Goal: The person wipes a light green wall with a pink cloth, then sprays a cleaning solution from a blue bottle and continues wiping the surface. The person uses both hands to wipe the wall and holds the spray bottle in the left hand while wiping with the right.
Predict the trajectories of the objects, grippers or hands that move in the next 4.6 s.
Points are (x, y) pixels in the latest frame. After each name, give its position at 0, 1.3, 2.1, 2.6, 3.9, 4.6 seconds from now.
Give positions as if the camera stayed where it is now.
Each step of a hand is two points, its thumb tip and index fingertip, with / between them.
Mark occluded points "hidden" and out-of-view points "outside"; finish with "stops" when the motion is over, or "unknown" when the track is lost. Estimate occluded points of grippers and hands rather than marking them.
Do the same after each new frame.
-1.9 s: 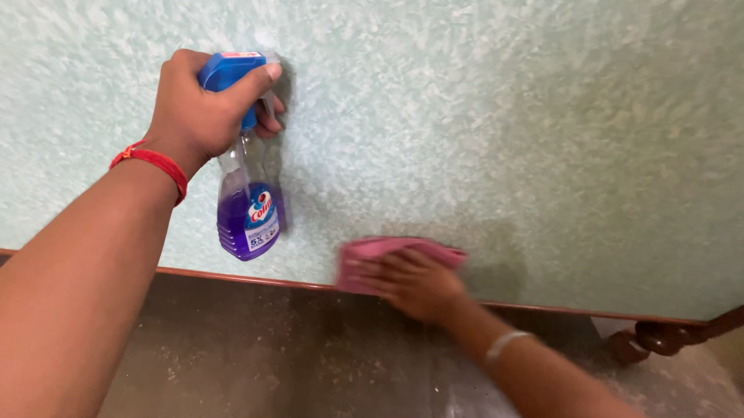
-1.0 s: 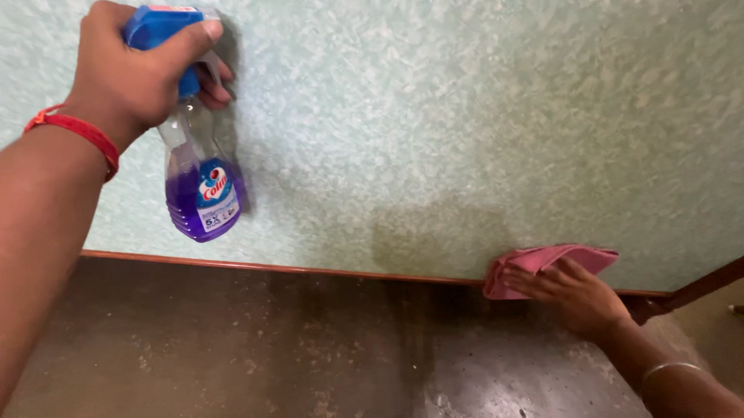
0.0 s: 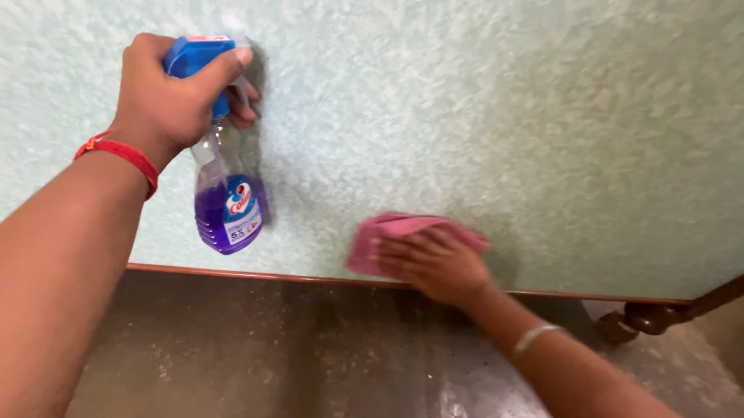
spray bottle with blue head and purple liquid: (224, 153) (220, 155) (214, 156) (202, 151) (200, 155) (206, 157)
pink cloth: (414, 245) (446, 204) (385, 178) (388, 173) (331, 187) (606, 226)
left hand: (246, 55)/(240, 75) (239, 56)/(238, 80) (236, 56)/(233, 80) (231, 53)/(228, 84) (229, 58)/(224, 87) (230, 63)/(226, 88)
right hand: (408, 280)/(379, 256) (418, 244)/(410, 210) (342, 227)/(336, 179) (360, 213)/(353, 167) (322, 224)/(292, 179) (567, 212)/(635, 211)

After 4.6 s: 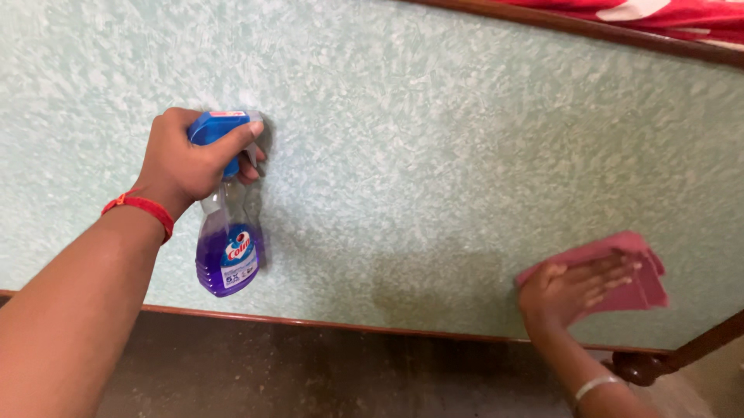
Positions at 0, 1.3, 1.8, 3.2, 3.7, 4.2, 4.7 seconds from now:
spray bottle with blue head and purple liquid: (228, 209) (230, 212) (234, 217) (232, 227) (213, 213) (126, 228) (118, 235)
pink cloth: (599, 275) (496, 156) (661, 236) (565, 128) (581, 146) (268, 231) (393, 111)
left hand: (257, 130)/(250, 149) (265, 132)/(257, 156) (265, 135)/(259, 152) (272, 142)/(261, 167) (245, 130)/(244, 142) (176, 164)/(169, 158) (176, 156)/(161, 162)
right hand: (561, 260)/(625, 262) (447, 180)/(469, 127) (624, 220)/(690, 211) (502, 122)/(536, 81) (526, 121)/(591, 91) (237, 269)/(204, 233) (349, 110)/(341, 54)

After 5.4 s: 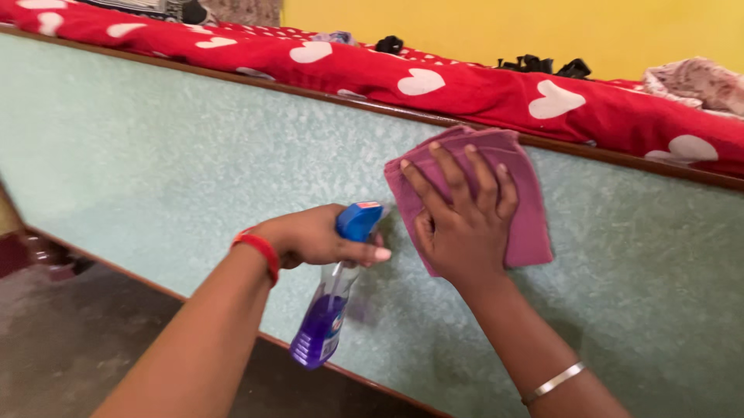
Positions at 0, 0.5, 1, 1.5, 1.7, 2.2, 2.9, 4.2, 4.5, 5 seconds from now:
spray bottle with blue head and purple liquid: (334, 288) (348, 327) (385, 313) (325, 324) (328, 317) (402, 342) (348, 337) (383, 283) (367, 277) (340, 256)
pink cloth: (471, 200) (557, 245) (509, 252) (431, 284) (518, 241) (574, 275) (549, 292) (662, 305) (640, 285) (502, 285)
left hand: (384, 263)/(377, 258) (403, 255)/(386, 270) (426, 233)/(414, 260) (366, 252)/(355, 275) (363, 247)/(355, 272) (394, 225)/(429, 269) (357, 241)/(382, 275) (432, 176)/(439, 220) (425, 175)/(420, 225) (380, 158)/(386, 194)
right hand: (424, 209)/(407, 166) (494, 247)/(502, 213) (468, 284)/(465, 251) (383, 312)/(373, 281) (455, 265)/(458, 219) (509, 287)/(515, 252) (495, 307)/(495, 277) (589, 287)/(618, 258) (563, 270)/(592, 238) (447, 298)/(448, 267)

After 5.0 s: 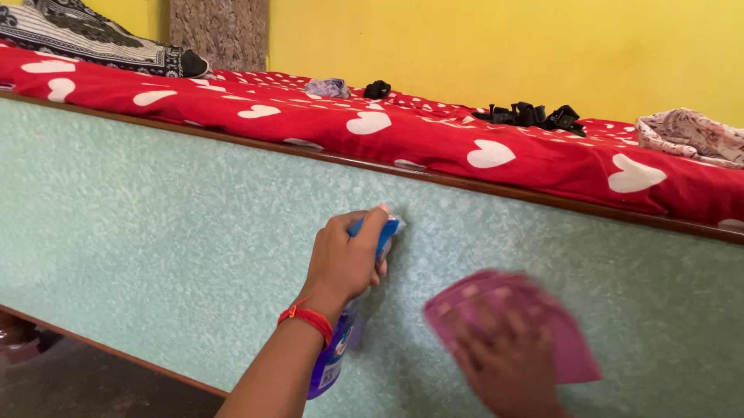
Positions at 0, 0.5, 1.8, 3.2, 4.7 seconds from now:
spray bottle with blue head and purple liquid: (346, 311) (340, 308) (327, 309) (317, 308) (331, 313)
pink cloth: (510, 329) (652, 301) hidden (616, 308) (426, 358)
left hand: (385, 206)/(390, 241) (369, 204)/(383, 230) (348, 203)/(361, 239) (330, 195)/(354, 228) (369, 208)/(384, 241)
right hand: (455, 343)/(454, 312) (578, 283)/(615, 240) unknown

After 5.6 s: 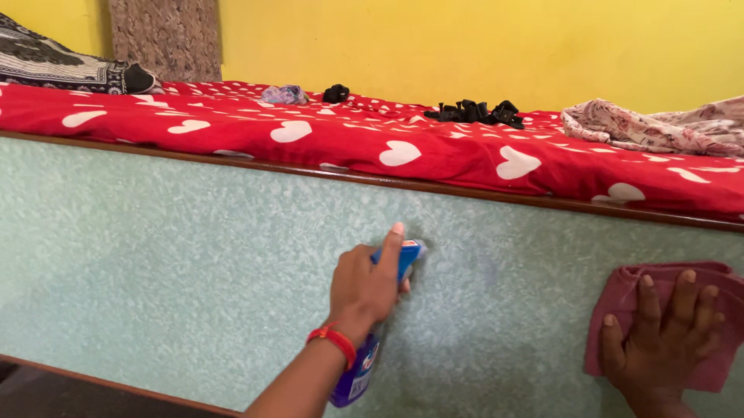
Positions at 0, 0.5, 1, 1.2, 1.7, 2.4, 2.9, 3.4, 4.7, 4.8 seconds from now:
spray bottle with blue head and purple liquid: (372, 326) (299, 341) outside outside outside outside hidden hidden hidden hidden
pink cloth: (670, 325) (558, 322) (478, 417) (491, 354) (538, 291) (456, 406) (492, 293) (403, 351) (233, 219) (223, 211)
left hand: (400, 223)/(401, 286) (307, 240)/(327, 291) outside outside outside outside (498, 382)/(463, 306) (408, 414)/(383, 353) (224, 294)/(211, 223) (216, 286)/(197, 216)
right hand: (608, 315)/(645, 277) (507, 341)/(517, 302) outside (470, 404)/(450, 378) (527, 302)/(528, 265) outside (485, 315)/(482, 275) (406, 389)/(387, 350) (222, 260)/(212, 209) (211, 247)/(197, 201)

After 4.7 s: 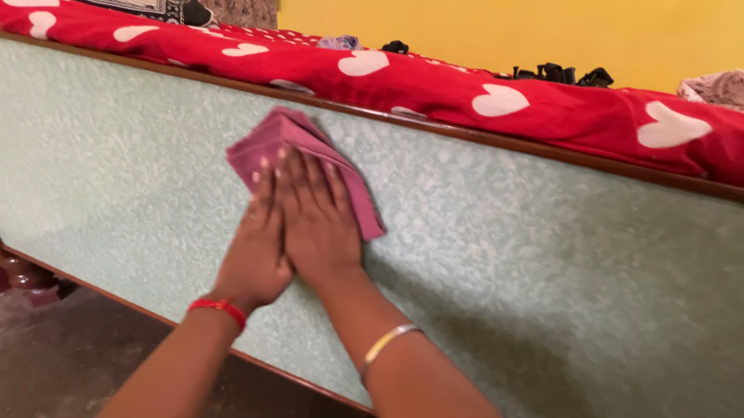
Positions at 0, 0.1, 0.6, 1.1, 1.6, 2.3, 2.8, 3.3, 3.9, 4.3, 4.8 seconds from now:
pink cloth: (307, 174) (298, 165) (497, 199) outside (359, 167) (467, 205) (742, 275) (317, 185) (450, 214) (604, 248) (308, 179)
left hand: (291, 247)/(287, 175) (285, 239)/(274, 166) (483, 280)/(492, 194) (684, 321)/(738, 253) (334, 238)/(337, 152) (471, 286)/(466, 196) (658, 349)/(712, 262) (312, 233)/(317, 179) (447, 266)/(454, 210) (578, 303)/(607, 239) (337, 217)/(299, 162)
right hand: (292, 213)/(288, 162) (284, 200)/(275, 151) (483, 239)/(493, 188) (614, 250)/(682, 227) (340, 205)/(349, 147) (473, 251)/(468, 201) (621, 301)/(698, 259) (328, 241)/(322, 190) (466, 286)/(466, 228) (584, 314)/(620, 255) (434, 301)/(433, 241)

